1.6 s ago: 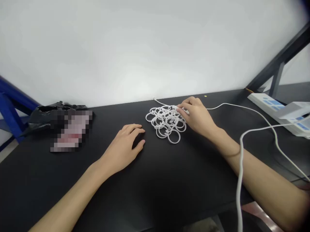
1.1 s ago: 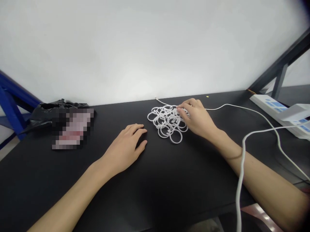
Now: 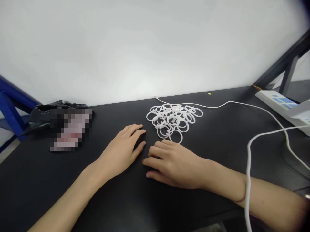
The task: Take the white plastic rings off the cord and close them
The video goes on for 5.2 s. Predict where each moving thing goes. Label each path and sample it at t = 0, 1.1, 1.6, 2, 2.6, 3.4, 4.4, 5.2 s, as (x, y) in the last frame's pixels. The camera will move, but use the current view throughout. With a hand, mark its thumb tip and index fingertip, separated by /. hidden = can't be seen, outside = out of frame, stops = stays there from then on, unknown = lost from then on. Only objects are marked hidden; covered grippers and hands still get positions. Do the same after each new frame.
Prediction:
right hand: (147, 174)/(147, 164) (160, 128)/(167, 107) (162, 123)/(166, 110) (164, 118)/(167, 107) (163, 123)/(160, 123) (158, 138)/(148, 132) (155, 138)/(152, 136) (156, 139)/(152, 139)

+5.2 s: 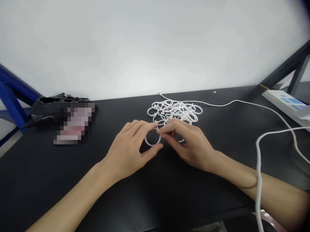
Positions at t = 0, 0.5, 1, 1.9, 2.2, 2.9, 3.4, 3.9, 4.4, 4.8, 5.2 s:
white plastic ring: (153, 137) (152, 135) (111, 117) stops
white plastic ring: hidden hidden hidden (150, 124) (148, 126) (153, 129) (152, 134) (149, 132) (116, 119) (114, 119) (112, 118)
left hand: (158, 141)/(157, 127) (157, 140)/(156, 128) (119, 115)/(110, 107) (151, 126)/(152, 134) (153, 134)/(151, 134) (158, 137)/(155, 136) (157, 140)/(155, 121) (155, 134)/(152, 123) (121, 120)/(117, 115) (134, 119)/(132, 110) (150, 125)/(150, 127)
right hand: (163, 136)/(160, 135) (162, 135)/(157, 130) (160, 113)/(156, 112) (163, 130)/(156, 134) (165, 126)/(163, 112) (164, 132)/(158, 128) (162, 133)/(158, 133) (161, 131)/(157, 121) (163, 128)/(164, 129) (162, 130)/(161, 130) (163, 124)/(162, 127)

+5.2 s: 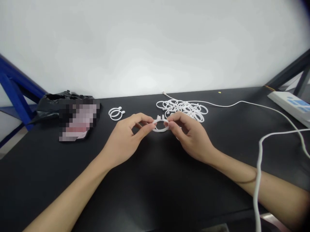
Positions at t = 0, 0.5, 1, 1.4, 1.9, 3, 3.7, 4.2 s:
white plastic ring: (161, 125) (157, 127) (157, 130) (157, 130) (142, 121) (121, 120) stops
white plastic ring: hidden hidden hidden hidden (162, 126) (161, 124) (159, 132) (157, 134)
left hand: (155, 123)/(154, 125) (160, 133)/(158, 135) (162, 136)/(157, 137) (162, 137)/(158, 137) (144, 126)/(141, 127) (135, 118)/(132, 117) (160, 135)/(160, 120) (160, 137)/(161, 122)
right hand: (168, 123)/(167, 125) (166, 129)/(161, 121) (165, 130)/(161, 127) (166, 128)/(163, 128) (165, 129)/(161, 121) (164, 129)/(162, 129) (165, 133)/(160, 122) (166, 133)/(162, 131)

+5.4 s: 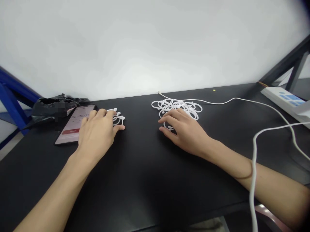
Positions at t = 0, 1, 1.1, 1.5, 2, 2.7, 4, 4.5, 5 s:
white plastic ring: hidden (160, 125) (155, 126) (152, 128) (150, 130) (152, 132) (152, 133) (152, 132) (128, 128)
left hand: (123, 122)/(118, 115) (155, 126)/(151, 120) (157, 126)/(155, 125) (158, 129)/(151, 126) (154, 132)/(150, 120) (160, 136)/(154, 123) (157, 137)/(154, 126) (158, 138)/(152, 124) (135, 131)/(128, 123)
right hand: (162, 128)/(160, 124) (160, 129)/(162, 130) (158, 133)/(159, 133) (155, 139)/(161, 135) (160, 132)/(154, 120) (162, 128)/(159, 129) (161, 132)/(155, 128) (163, 130)/(158, 130) (163, 130)/(159, 118)

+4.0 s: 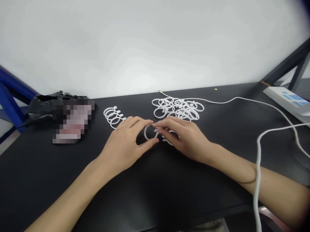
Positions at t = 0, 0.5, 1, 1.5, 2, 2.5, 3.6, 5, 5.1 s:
white plastic ring: (151, 132) (151, 132) (126, 127) (120, 127) (119, 127) hidden hidden (118, 127) (118, 127)
white plastic ring: hidden hidden (164, 128) (164, 128) (162, 127) (161, 131) (151, 131) (120, 130) (120, 131)
left hand: (156, 137)/(153, 125) (157, 138)/(152, 123) (134, 130)/(126, 122) (126, 129)/(118, 122) (123, 127)/(117, 121) (140, 128)/(135, 121) (155, 137)/(150, 124) (124, 134)/(119, 122) (123, 134)/(119, 122)
right hand: (161, 132)/(154, 127) (162, 130)/(158, 130) (162, 129)/(158, 117) (161, 132)/(157, 124) (160, 139)/(161, 129) (160, 134)/(154, 129) (162, 130)/(156, 127) (158, 132)/(155, 126) (159, 132)/(155, 125)

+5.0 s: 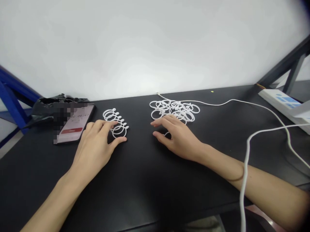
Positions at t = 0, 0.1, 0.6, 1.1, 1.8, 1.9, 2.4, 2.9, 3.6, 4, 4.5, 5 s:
white plastic ring: (170, 137) (170, 137) (170, 138) (152, 145) (139, 145) (140, 145) (141, 141) (130, 135) (125, 136) stops
white plastic ring: hidden hidden (155, 114) (155, 114) (155, 114) (155, 114) (155, 114) (155, 114) (159, 116) (155, 119) (139, 135) (139, 138)
left hand: (123, 135)/(119, 124) (122, 134)/(118, 123) (123, 133)/(117, 122) (150, 153)/(148, 136) (135, 137)/(140, 136) (135, 136)/(140, 136) (146, 147)/(140, 131) (135, 137)/(129, 129) (129, 139)/(126, 130) (129, 138)/(125, 128) (139, 141)/(137, 127) (140, 143)/(140, 128)
right hand: (155, 133)/(152, 127) (156, 133)/(152, 126) (165, 134)/(162, 131) (152, 135)/(155, 135) (152, 143)/(142, 138) (151, 144)/(142, 139) (152, 137)/(146, 136) (154, 133)/(148, 119) (163, 122)/(160, 119) (164, 122)/(160, 124) (149, 141)/(147, 143) (154, 138)/(146, 132)

